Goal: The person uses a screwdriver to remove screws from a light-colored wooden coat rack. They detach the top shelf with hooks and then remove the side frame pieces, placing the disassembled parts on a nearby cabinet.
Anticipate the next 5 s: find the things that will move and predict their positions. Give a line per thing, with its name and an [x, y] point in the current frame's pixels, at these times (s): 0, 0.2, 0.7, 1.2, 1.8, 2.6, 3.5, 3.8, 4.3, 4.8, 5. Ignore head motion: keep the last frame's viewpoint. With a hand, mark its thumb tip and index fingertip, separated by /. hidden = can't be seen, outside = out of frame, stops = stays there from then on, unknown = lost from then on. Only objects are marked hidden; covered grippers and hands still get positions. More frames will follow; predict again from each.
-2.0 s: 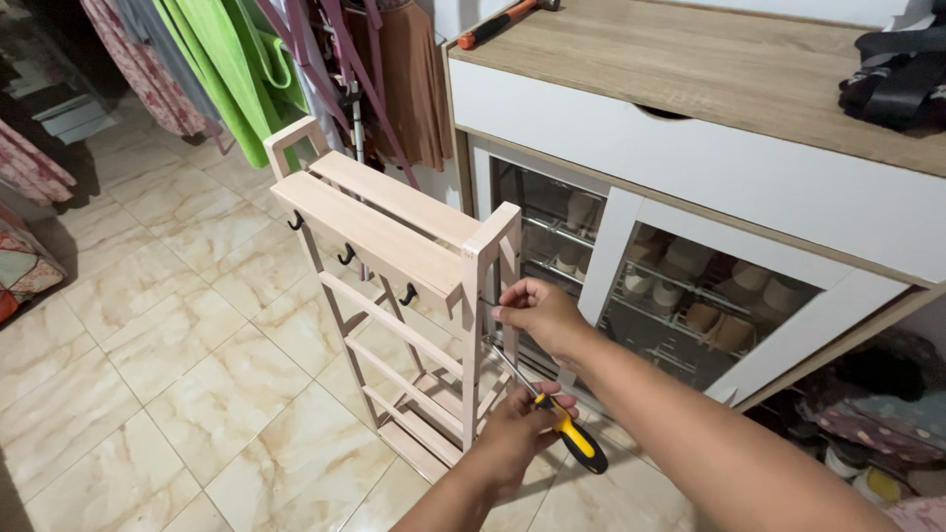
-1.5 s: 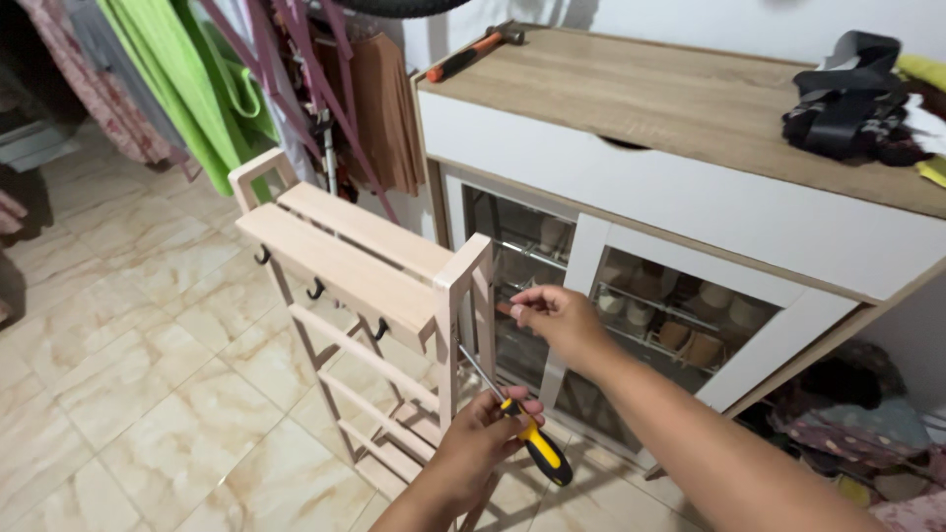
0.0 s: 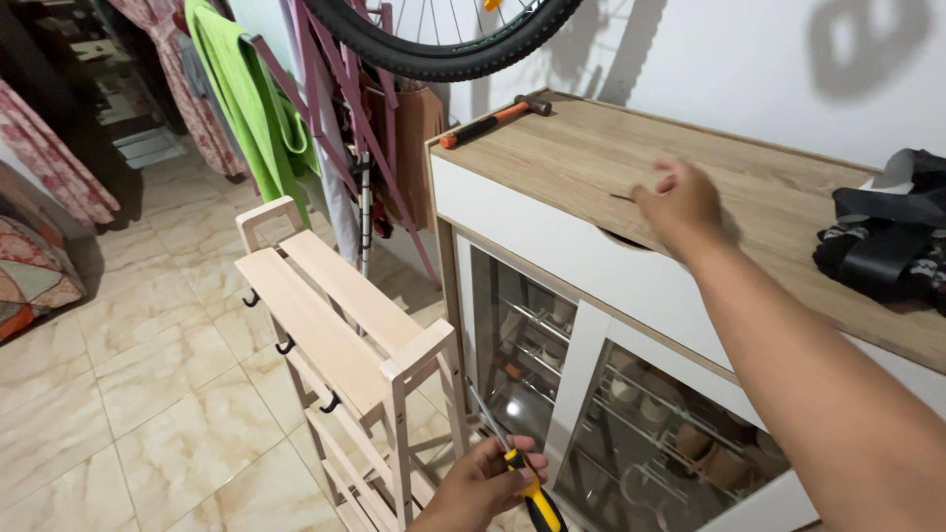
yellow and black screwdriver: [516, 460] [510, 464] [502, 449] [510, 440] [508, 430] [512, 421] stops
left hand: [525, 474]/[526, 449] [519, 472]/[521, 451] [516, 450]/[515, 442] [514, 435]/[520, 432] [496, 432]/[500, 435] [398, 389]/[384, 376] stops
right hand: [635, 192]/[656, 168] [633, 242]/[646, 222] [525, 483]/[518, 462] [529, 467]/[524, 450] [542, 448]/[526, 453] [529, 449]/[531, 450] [539, 431]/[516, 442] [524, 447]/[523, 430] [523, 450]/[524, 430] [537, 434]/[531, 421] [541, 434]/[521, 441]

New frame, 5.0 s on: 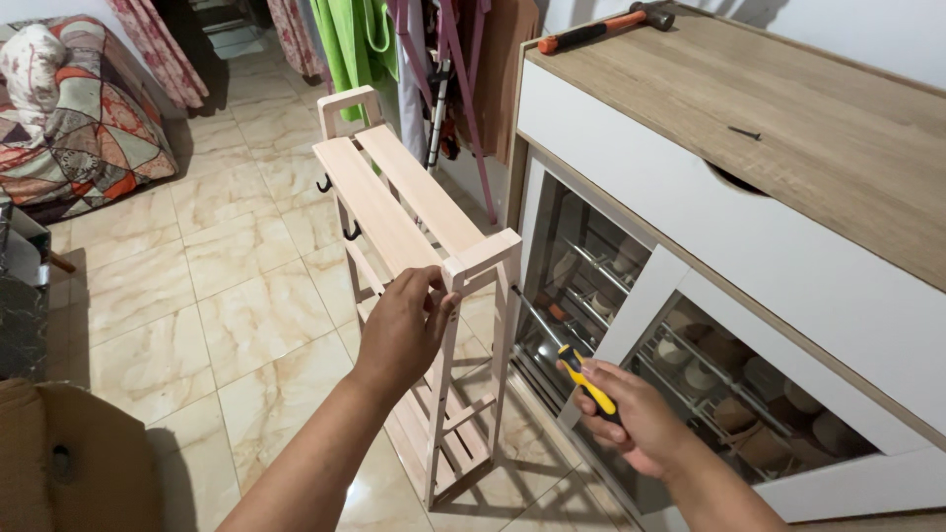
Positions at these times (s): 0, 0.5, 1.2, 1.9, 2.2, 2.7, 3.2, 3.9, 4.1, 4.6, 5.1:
right hand: [592, 367]/[567, 371] [591, 369]/[568, 373] [573, 385]/[570, 363] [590, 364]/[561, 369] [581, 377]/[569, 372] [588, 375]/[565, 372] [593, 369]/[563, 373] [578, 368]/[569, 363] [577, 368]/[553, 370] [592, 363]/[570, 362] [584, 360]/[570, 371]

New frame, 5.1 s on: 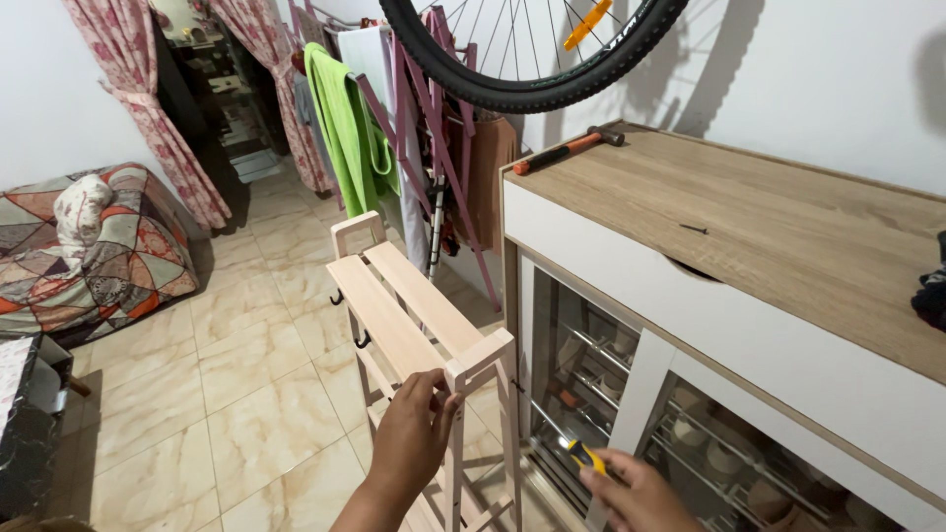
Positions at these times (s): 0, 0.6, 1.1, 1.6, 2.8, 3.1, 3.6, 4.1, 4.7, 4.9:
right hand: [595, 455]/[583, 467] [595, 467]/[577, 482] [593, 480]/[573, 482] [603, 466]/[576, 467] [596, 476]/[601, 454] [592, 465]/[584, 477] [594, 471]/[598, 470] [600, 472]/[607, 455] stops

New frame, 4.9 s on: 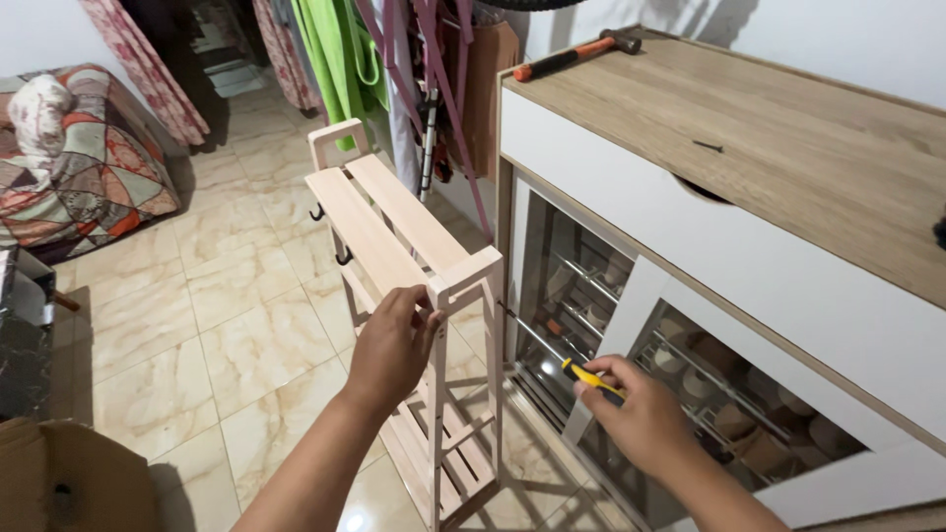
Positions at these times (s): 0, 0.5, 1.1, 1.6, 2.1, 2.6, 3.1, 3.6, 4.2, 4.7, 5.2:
yellow and black screwdriver: [572, 368] [566, 376] [570, 373] [568, 380] [569, 381] [573, 381] [569, 380] [572, 378] [570, 381] [565, 386] [564, 395]
left hand: [442, 315]/[428, 296] [442, 314]/[428, 296] [441, 315]/[427, 297] [442, 316]/[429, 295] [443, 317]/[428, 297] [442, 318]/[427, 296] [440, 317]/[425, 297] [441, 316]/[426, 297] [573, 419]/[569, 422] [579, 398]/[583, 410] [570, 415]/[581, 408]
right hand: [582, 384]/[589, 372] [573, 397]/[582, 387] [592, 376]/[584, 384] [586, 392]/[575, 381] [588, 388]/[571, 393] [588, 395]/[577, 385] [580, 399]/[579, 380] [588, 407]/[586, 373] [578, 419]/[578, 378] [596, 411]/[584, 385] [527, 320]/[526, 339]

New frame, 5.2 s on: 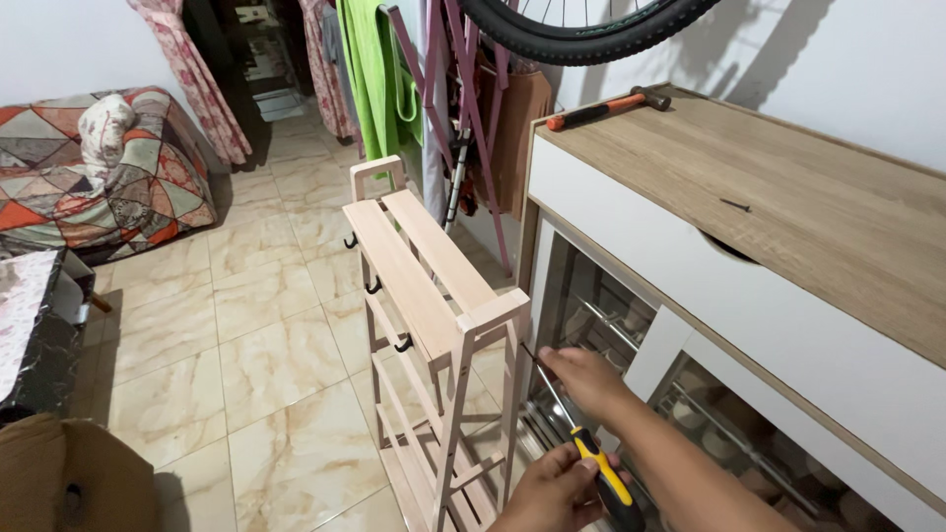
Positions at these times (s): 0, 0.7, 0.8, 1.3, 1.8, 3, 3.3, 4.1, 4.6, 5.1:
yellow and black screwdriver: [581, 436] [570, 474] [568, 467] [569, 455] [573, 462] [263, 285] [285, 226] [333, 188] [342, 181] [303, 214]
black screw: [528, 350] [632, 267] [647, 254] [727, 190] [716, 210] hidden hidden hidden hidden hidden
left hand: [586, 457]/[598, 450] [589, 487]/[592, 474] [589, 483]/[591, 470] [594, 477]/[594, 458] [578, 479]/[579, 454] [246, 296]/[265, 298] [272, 237]/[293, 241] [309, 196]/[350, 178] [352, 149]/[370, 149] [368, 171]/[381, 167]
right hand: [548, 355]/[545, 375] [658, 277]/[657, 269] [721, 221]/[729, 219] [734, 197]/[743, 192] [760, 174]/[779, 161] [264, 295]/[274, 283] [281, 230]/[291, 223] [322, 180]/[340, 180] [334, 168]/[368, 177] [297, 204]/[320, 218]

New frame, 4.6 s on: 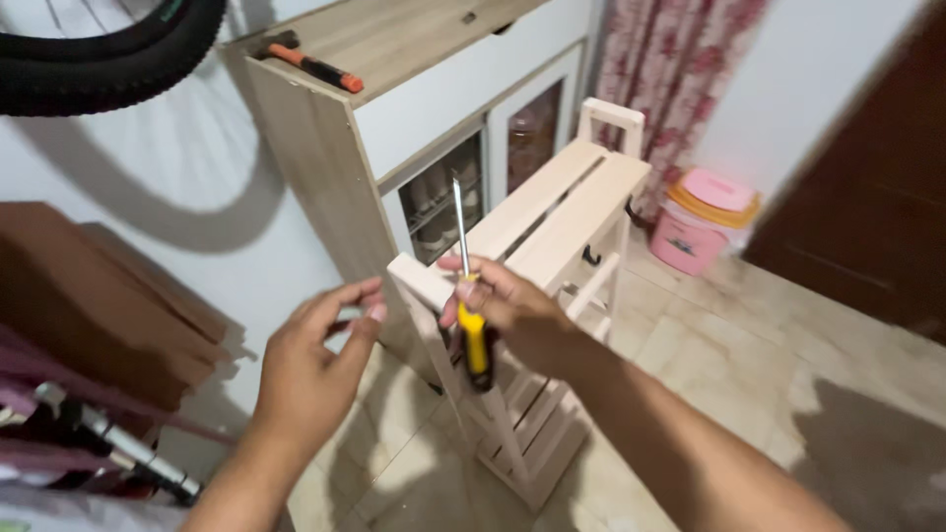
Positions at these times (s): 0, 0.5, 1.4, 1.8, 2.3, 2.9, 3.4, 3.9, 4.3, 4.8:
yellow and black screwdriver: [469, 285] [554, 304] [512, 407] [509, 402] [505, 397] [508, 395] [503, 378] [504, 378] [515, 386] [511, 387]
left hand: [375, 310]/[374, 279] [426, 270]/[432, 235] [528, 283]/[540, 255] [529, 289]/[536, 263] [501, 261]/[510, 243] [501, 257]/[508, 251] [517, 258]/[514, 255] stops
right hand: [466, 281]/[439, 265] [557, 299]/[544, 288] [497, 410]/[514, 413] [498, 404]/[509, 404] [496, 398]/[502, 401] [499, 398]/[505, 402] [518, 388]/[486, 382] [515, 385]/[489, 386] [508, 390]/[501, 403] [499, 385]/[493, 387]

